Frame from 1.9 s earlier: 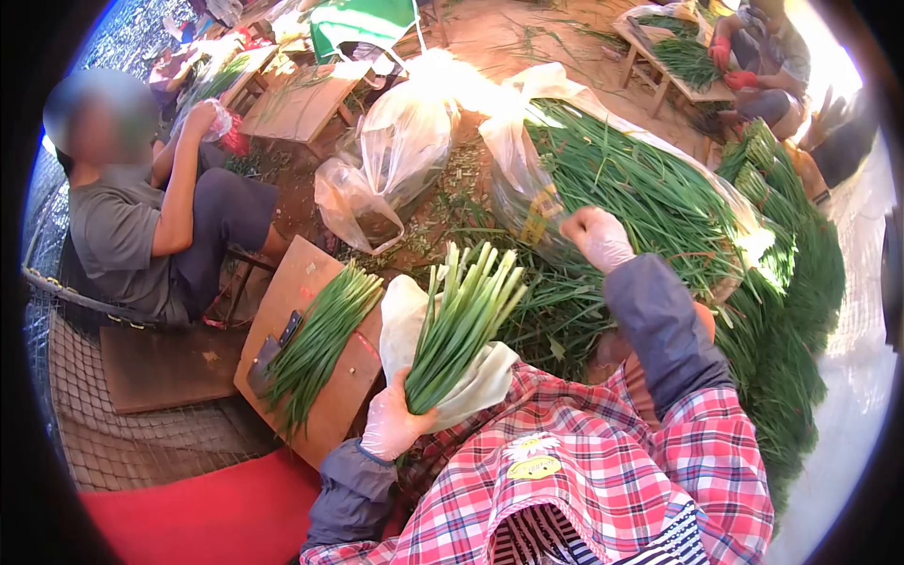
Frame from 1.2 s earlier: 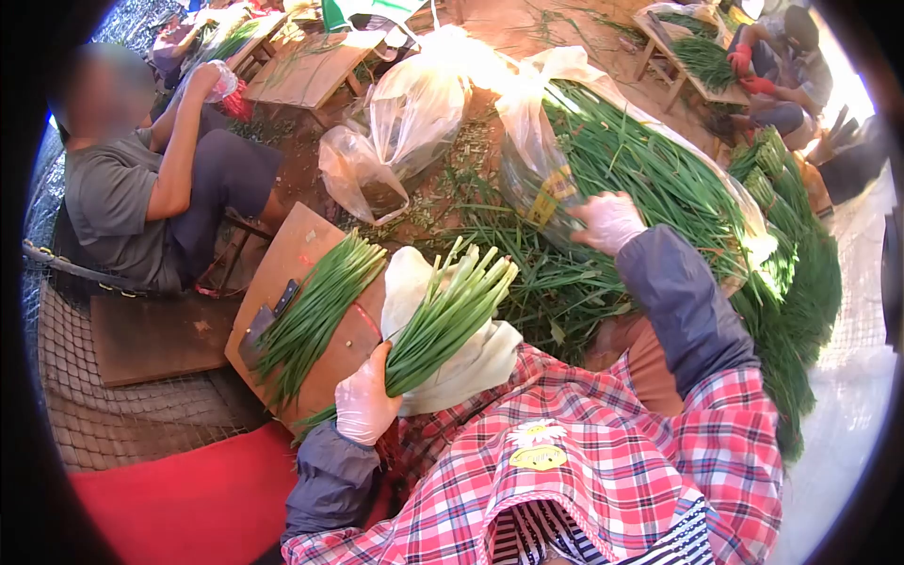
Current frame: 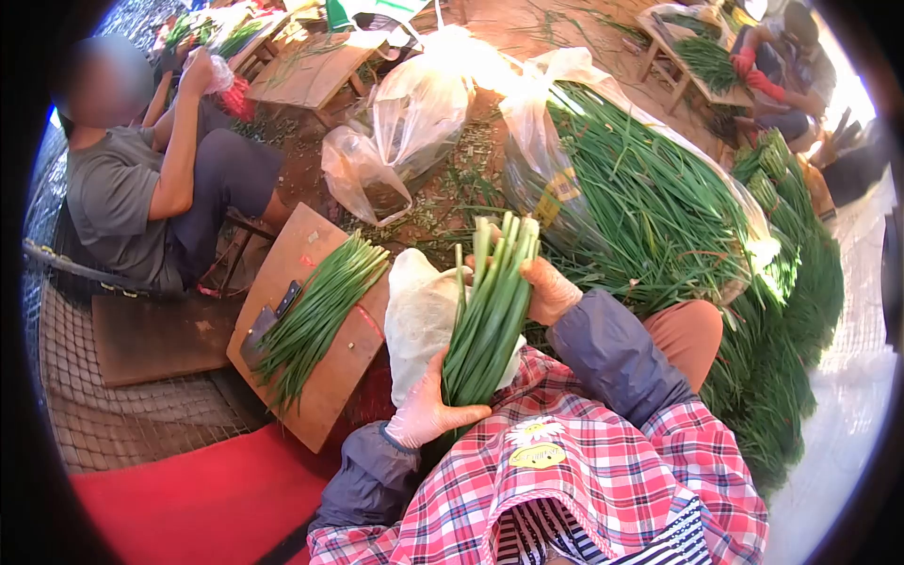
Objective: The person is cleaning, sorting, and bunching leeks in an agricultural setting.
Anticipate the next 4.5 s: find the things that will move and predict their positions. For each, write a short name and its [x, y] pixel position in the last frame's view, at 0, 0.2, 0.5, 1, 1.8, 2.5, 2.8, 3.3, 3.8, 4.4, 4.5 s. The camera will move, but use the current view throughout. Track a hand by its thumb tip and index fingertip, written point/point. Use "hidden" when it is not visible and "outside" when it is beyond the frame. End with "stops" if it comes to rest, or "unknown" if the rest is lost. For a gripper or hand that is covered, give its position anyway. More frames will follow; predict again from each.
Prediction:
bunch of trimmed leeks: [487, 322] [489, 332] [490, 334] [559, 133] [303, 310] [335, 300] stops
left hand: [486, 409]/[455, 343] [466, 346]/[460, 321] [470, 339]/[484, 330] [347, 363]/[330, 341] [328, 309]/[308, 267] [363, 319]/[327, 269] [352, 289]/[323, 252] [626, 319]/[620, 315] [686, 240]/[680, 237] [635, 240]/[641, 238] [634, 245]/[638, 242]
right hand: [527, 263]/[483, 234] [501, 288]/[472, 253] [500, 304]/[449, 260] outside [352, 225]/[371, 219] [554, 222]/[558, 174] [762, 268]/[779, 241] [693, 291]/[702, 248] [681, 282]/[710, 221] [718, 250]/[727, 205] [713, 254]/[726, 204]

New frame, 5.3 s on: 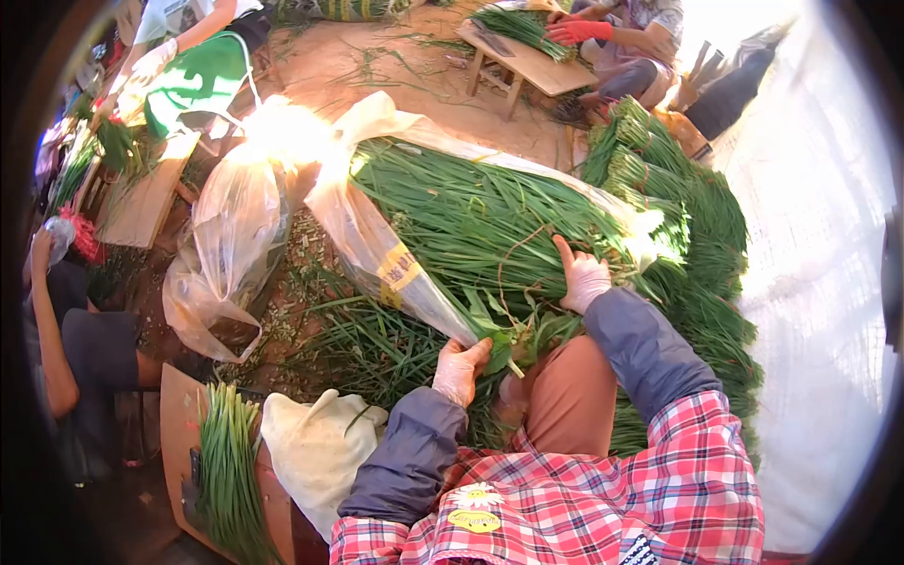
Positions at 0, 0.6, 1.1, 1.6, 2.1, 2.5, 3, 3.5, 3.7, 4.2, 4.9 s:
bunch of long green leeks: [516, 254] [604, 194] [514, 233] [489, 266] [189, 412] [289, 390] [331, 358] [399, 348] [415, 302] [412, 337] [387, 386]
left hand: [489, 339]/[484, 329] [428, 318]/[417, 297] [544, 227]/[558, 225] [511, 283]/[516, 252] [175, 431]/[160, 348] [316, 390]/[298, 337] [426, 402]/[408, 365] [427, 373]/[413, 347] [433, 382]/[414, 360] [424, 428]/[411, 418] [342, 357]/[360, 340]
right hand: [564, 305]/[561, 235] [627, 237]/[621, 200] [583, 302]/[569, 238] [558, 306]/[535, 273] [610, 220]/[581, 191] [489, 357]/[507, 351] [435, 435]/[408, 315] [388, 391]/[387, 366] [374, 347]/[379, 338] outside/[386, 23] [440, 432]/[432, 364]

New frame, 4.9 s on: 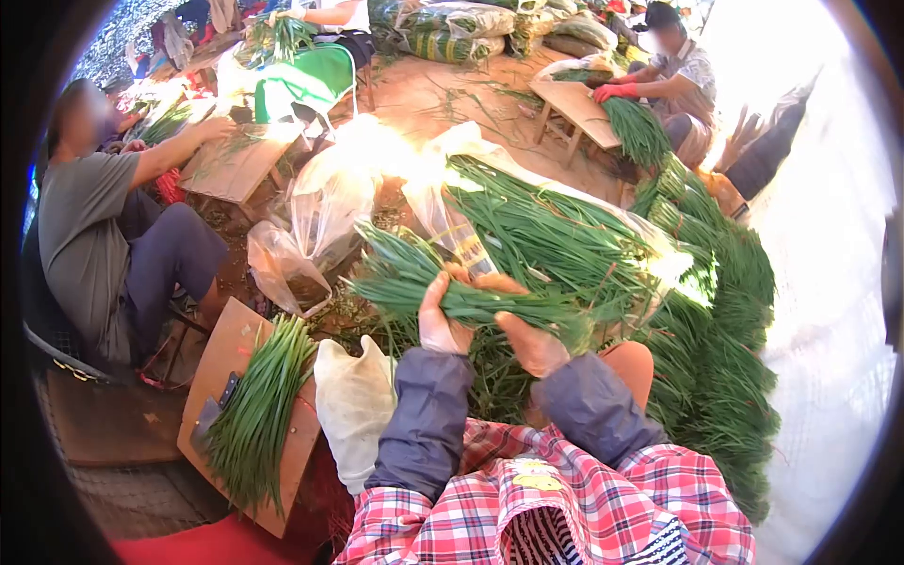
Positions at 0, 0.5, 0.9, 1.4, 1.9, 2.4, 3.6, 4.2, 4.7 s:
bunch of long green leeks: [466, 294] [452, 312] [441, 350] [342, 297] [437, 290] [422, 326] [400, 344] [411, 343] [404, 367]
left hand: [434, 274]/[449, 267] [426, 288]/[433, 285] [440, 335]/[448, 336] [380, 345]/[371, 320] [399, 343]/[412, 293] [448, 389]/[405, 349] [434, 405]/[418, 368] [458, 396]/[440, 369] [392, 449]/[381, 403]
right hand: [502, 319]/[503, 277] [534, 342]/[535, 330] [822, 185]/[809, 181] [454, 382]/[442, 353] [457, 296]/[400, 295] [409, 346]/[397, 337] [449, 316]/[440, 307] [417, 350]/[412, 320] [494, 244]/[488, 258]

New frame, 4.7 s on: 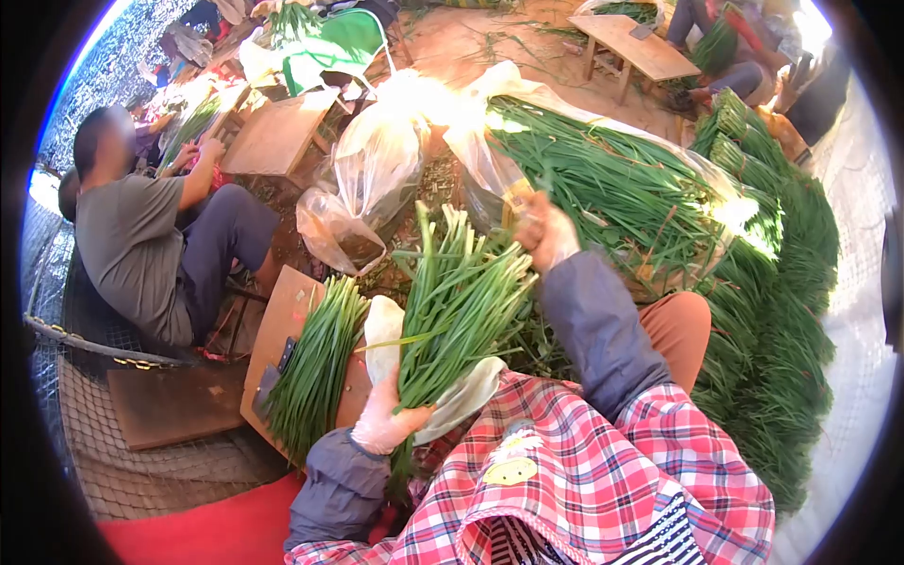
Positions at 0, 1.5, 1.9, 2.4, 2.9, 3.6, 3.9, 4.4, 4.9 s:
bunch of long green leeks: [445, 325] [433, 355] [432, 352] [455, 364] [448, 367] [433, 358] [425, 349] [437, 359] [426, 351]
left hand: [430, 410]/[423, 362] [419, 422]/[409, 382] [416, 416]/[403, 376] [420, 425]/[408, 375] [433, 421]/[428, 381] [422, 419]/[405, 380] [424, 414]/[401, 373] [424, 421]/[414, 383] [429, 419]/[433, 396]
right hand: [538, 189]/[533, 204] [548, 209]/[540, 213] [490, 302]/[480, 275] [478, 323]/[456, 290] [486, 344]/[472, 329] [490, 288]/[499, 269] [445, 375]/[440, 355] [533, 221]/[530, 224] [466, 346]/[453, 308]

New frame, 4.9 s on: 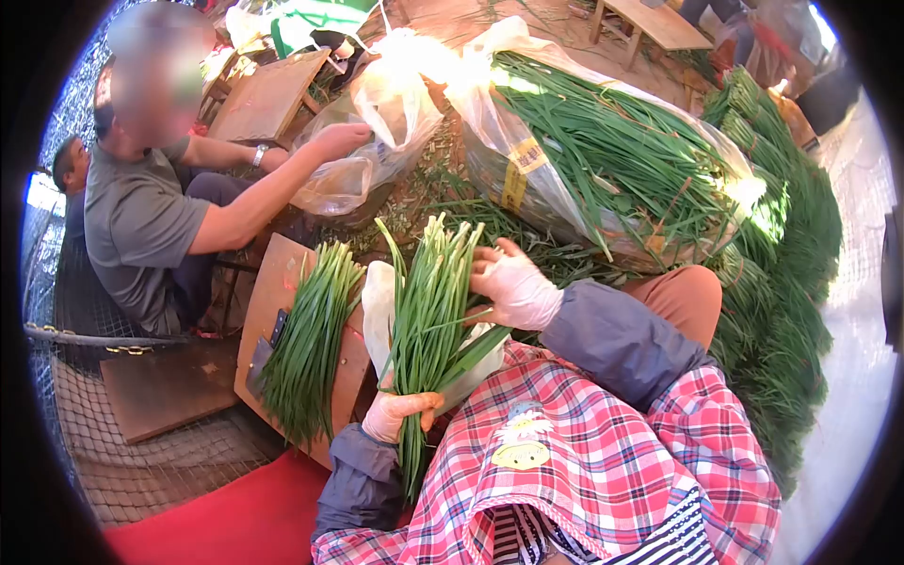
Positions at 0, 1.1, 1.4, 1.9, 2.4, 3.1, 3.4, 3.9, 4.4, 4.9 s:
bunch of long green leeks: [428, 325] [424, 337] [447, 351] [428, 351] [437, 334] [419, 330] [426, 317] [410, 298] [495, 248] [549, 243]
left hand: [433, 400]/[436, 374] [414, 425]/[426, 411] [426, 441]/[432, 415] [408, 425]/[404, 380] [419, 408]/[411, 361] [412, 407]/[421, 393] [438, 382]/[440, 365] [424, 366]/[429, 346] [493, 341]/[474, 279] [530, 377]/[511, 325]
right hand: [471, 319]/[457, 278] [502, 310]/[477, 282] [518, 257]/[503, 207] [584, 228]/[583, 224] [489, 290]/[489, 285] [525, 212]/[528, 211] [463, 303]/[468, 288] [530, 295]/[518, 259] [507, 249]/[472, 238] [550, 203]/[525, 205]

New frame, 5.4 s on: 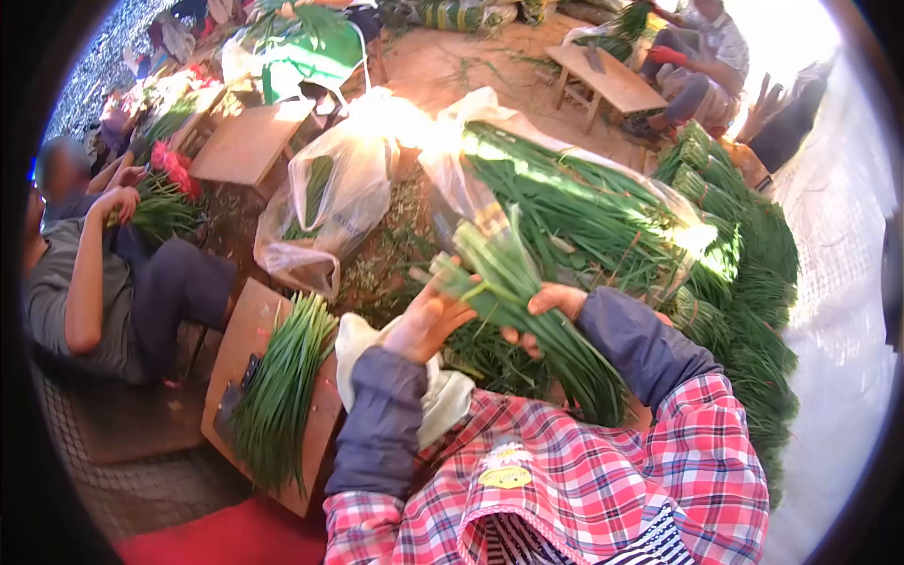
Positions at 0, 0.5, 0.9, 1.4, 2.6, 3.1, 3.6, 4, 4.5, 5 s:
bunch of long green leeks: [534, 314] [500, 367] [479, 357] [447, 336] [352, 262] [352, 250] [413, 289] [394, 286] [446, 294] [462, 264]
left hand: [430, 302]/[461, 264] [448, 305]/[451, 286] [427, 294]/[420, 273] [385, 268]/[377, 249] [214, 269]/[224, 267] [241, 240]/[231, 239] [360, 245]/[341, 236] [311, 249]/[295, 247] [510, 408]/[528, 398] [470, 344]/[466, 315]
right hand: [531, 306]/[500, 321] [492, 344]/[473, 302] [453, 333]/[449, 315] [443, 302]/[442, 294] [534, 303]/[525, 288] [528, 360]/[526, 377] [413, 299]/[419, 302] [523, 311]/[524, 297] [471, 331]/[438, 331] [466, 317]/[443, 288]

